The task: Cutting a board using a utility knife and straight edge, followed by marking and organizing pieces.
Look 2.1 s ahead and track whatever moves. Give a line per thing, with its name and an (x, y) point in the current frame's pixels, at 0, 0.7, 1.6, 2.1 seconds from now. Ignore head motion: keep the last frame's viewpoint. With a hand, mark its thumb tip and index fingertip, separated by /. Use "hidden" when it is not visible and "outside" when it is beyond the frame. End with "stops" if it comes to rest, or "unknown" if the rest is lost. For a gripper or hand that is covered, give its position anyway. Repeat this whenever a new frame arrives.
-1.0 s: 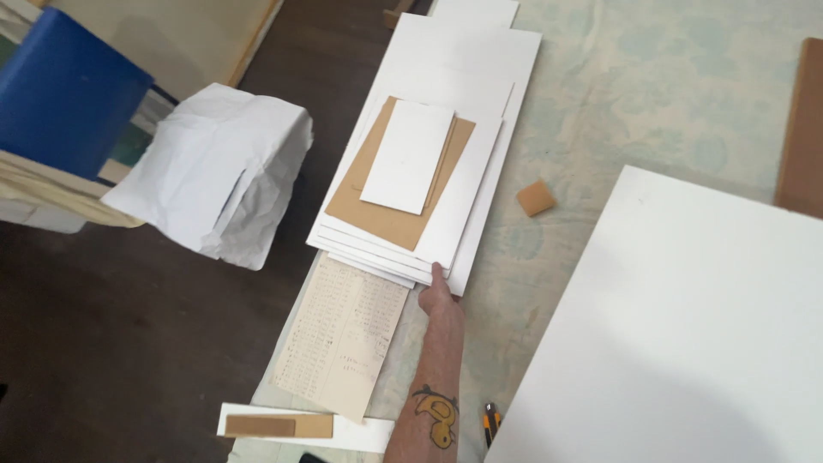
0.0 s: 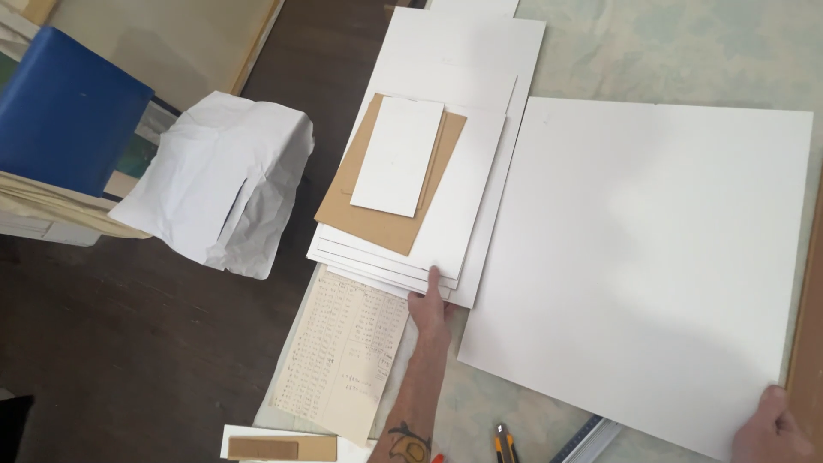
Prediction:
large white board: (639, 270) (618, 255) (531, 167) (533, 164)
left hand: (433, 267)/(425, 284) (428, 270)/(410, 274) (441, 270)/(414, 280) (446, 271)/(417, 281)
right hand: (781, 389)/(746, 422) (749, 372)/(736, 417) (532, 245)/(518, 259) (551, 211)/(571, 199)

